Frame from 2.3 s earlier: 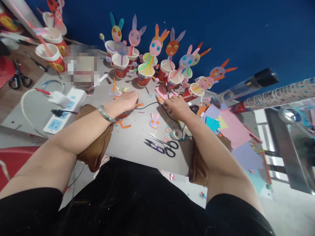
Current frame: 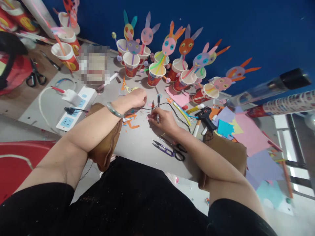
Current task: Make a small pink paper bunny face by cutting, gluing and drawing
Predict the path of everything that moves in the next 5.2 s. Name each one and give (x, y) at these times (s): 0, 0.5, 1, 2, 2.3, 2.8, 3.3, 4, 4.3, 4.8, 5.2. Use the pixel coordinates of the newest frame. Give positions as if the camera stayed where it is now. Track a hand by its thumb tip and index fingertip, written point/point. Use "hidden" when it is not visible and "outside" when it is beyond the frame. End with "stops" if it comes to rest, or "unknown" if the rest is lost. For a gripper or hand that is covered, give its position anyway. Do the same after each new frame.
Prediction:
black and clear pen: (158, 109) (154, 116) (158, 116) (178, 116) (186, 119) (185, 120) (184, 120) (183, 119) (184, 121) (191, 130) (191, 131)
left hand: (141, 104)/(144, 105) (147, 104)/(149, 103) (148, 104)/(149, 103) (142, 115)/(146, 116) (142, 115)/(146, 115) (142, 113)/(145, 115) (148, 113)/(149, 113) (144, 101)/(150, 101) (152, 101)/(152, 104) unknown
right hand: (151, 119)/(151, 116) (148, 128)/(149, 126) (150, 127)/(150, 123) (173, 126)/(166, 121) (177, 128)/(174, 125) (176, 128)/(173, 126) (176, 128)/(172, 126) (177, 129)/(170, 126) (178, 130)/(172, 128) (182, 137)/(177, 136) (182, 139)/(178, 138)

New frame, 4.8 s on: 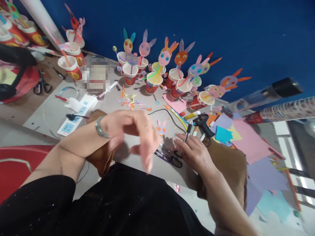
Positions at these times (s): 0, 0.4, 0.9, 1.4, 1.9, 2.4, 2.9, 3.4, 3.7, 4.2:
black and clear pen: (187, 136) (188, 138) (185, 134) (181, 132) (177, 135) (178, 136) (179, 137) (190, 137) (197, 140) (175, 139)
right hand: (179, 144)/(174, 142) (178, 146)/(174, 144) (177, 142)/(173, 140) (172, 139)/(169, 136) (170, 140)/(168, 139) (171, 141)/(168, 139) (171, 142)/(168, 139) (182, 139)/(177, 133) (189, 141)/(188, 129) (171, 142)/(165, 137)

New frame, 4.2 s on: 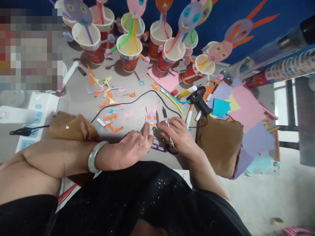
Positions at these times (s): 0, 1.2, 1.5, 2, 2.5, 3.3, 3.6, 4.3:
black and clear pen: (168, 127) (164, 126) (158, 126) (158, 126) (163, 127) (161, 127) (161, 127) (169, 125)
left hand: (145, 143)/(144, 139) (144, 141)/(144, 135) (145, 141)/(145, 133) stops
right hand: (163, 132)/(156, 127) (159, 133)/(152, 128) (155, 134)/(149, 130) (155, 135)/(149, 131) (160, 133)/(153, 130) (159, 133)/(152, 131) (159, 133)/(152, 130) (164, 132)/(155, 127)

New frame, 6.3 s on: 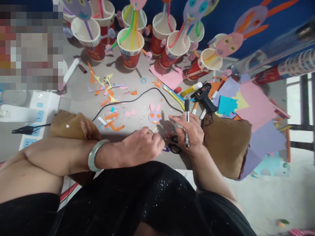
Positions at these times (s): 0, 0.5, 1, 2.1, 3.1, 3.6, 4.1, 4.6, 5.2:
black and clear pen: (187, 122) (198, 128) (203, 131) (169, 136) (169, 135) (170, 135) (173, 135) (179, 131) (171, 134)
left hand: (160, 149)/(152, 143) (150, 143)/(151, 122) unknown
right hand: (175, 127)/(172, 118) (178, 136)/(184, 128) (185, 132)/(185, 124) (161, 130)/(154, 123) (161, 128)/(157, 126) (162, 127)/(157, 126) (165, 128)/(160, 126) (171, 126)/(166, 120) (163, 129)/(157, 127)

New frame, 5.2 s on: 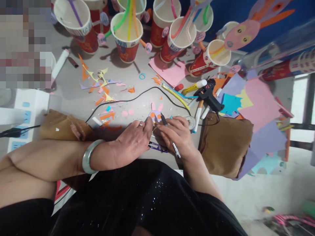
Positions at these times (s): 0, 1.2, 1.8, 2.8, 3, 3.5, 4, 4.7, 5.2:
black and clear pen: (170, 136) (195, 133) (178, 133) (171, 131) (169, 132) (170, 133) (170, 133) (169, 134) (168, 136)
right hand: (162, 130)/(156, 127) (188, 129)/(183, 115) (169, 127)/(161, 122) (163, 127)/(156, 122) (163, 129)/(156, 123) (164, 130)/(155, 123) (165, 131)/(156, 124) (163, 133)/(154, 127) (162, 134)/(154, 128)

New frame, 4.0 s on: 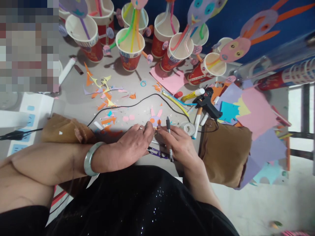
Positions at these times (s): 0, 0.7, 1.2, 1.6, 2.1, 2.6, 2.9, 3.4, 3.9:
black and clear pen: (170, 139) (169, 140) (168, 141) (167, 142) (165, 142) (168, 140) (166, 141) (195, 141) (189, 141)
right hand: (164, 137)/(155, 129) (163, 139)/(154, 132) (162, 140)/(154, 134) (162, 140)/(154, 135) (160, 140)/(152, 135) (162, 140)/(155, 134) (161, 140)/(155, 135) (182, 137)/(182, 126) (179, 133)/(176, 124)

